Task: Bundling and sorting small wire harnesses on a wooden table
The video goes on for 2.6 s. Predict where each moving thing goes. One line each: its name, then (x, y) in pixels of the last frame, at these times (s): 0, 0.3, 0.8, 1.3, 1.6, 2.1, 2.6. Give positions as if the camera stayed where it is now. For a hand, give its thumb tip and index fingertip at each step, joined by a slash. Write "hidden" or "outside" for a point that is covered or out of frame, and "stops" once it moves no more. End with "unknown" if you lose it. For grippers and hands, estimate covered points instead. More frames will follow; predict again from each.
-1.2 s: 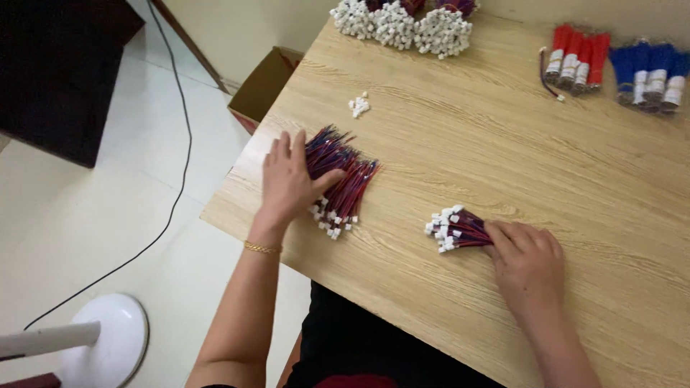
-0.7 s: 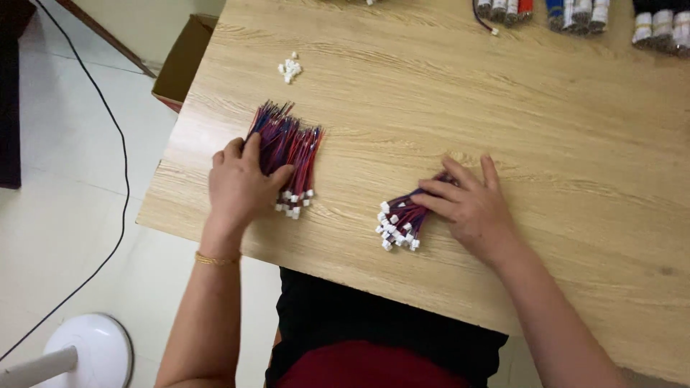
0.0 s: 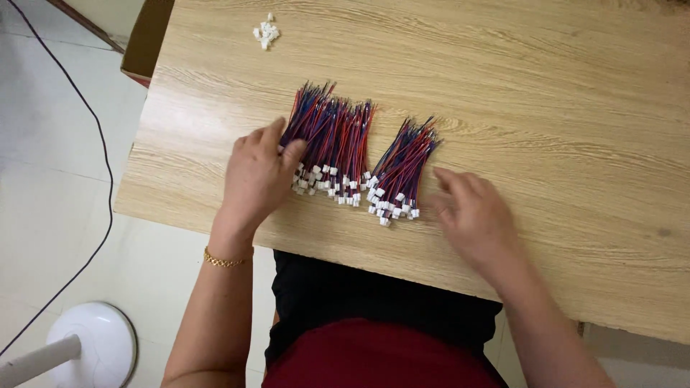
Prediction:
large bunch of red and blue wires with white connectors: (328, 143) (331, 143) (331, 143) (337, 143) (337, 143) (337, 143) (345, 150)
left hand: (306, 139)/(286, 123) (332, 181)/(303, 133) (336, 185)/(309, 135) (336, 183)/(312, 137) (338, 181)/(313, 137) (344, 186)/(318, 137) (345, 200)/(324, 146)
right hand: (430, 201)/(436, 174) (386, 226)/(416, 164) (398, 206)/(416, 184) (414, 193)/(426, 188) (434, 192)/(442, 188) (451, 191)/(455, 187) (400, 225)/(443, 175)

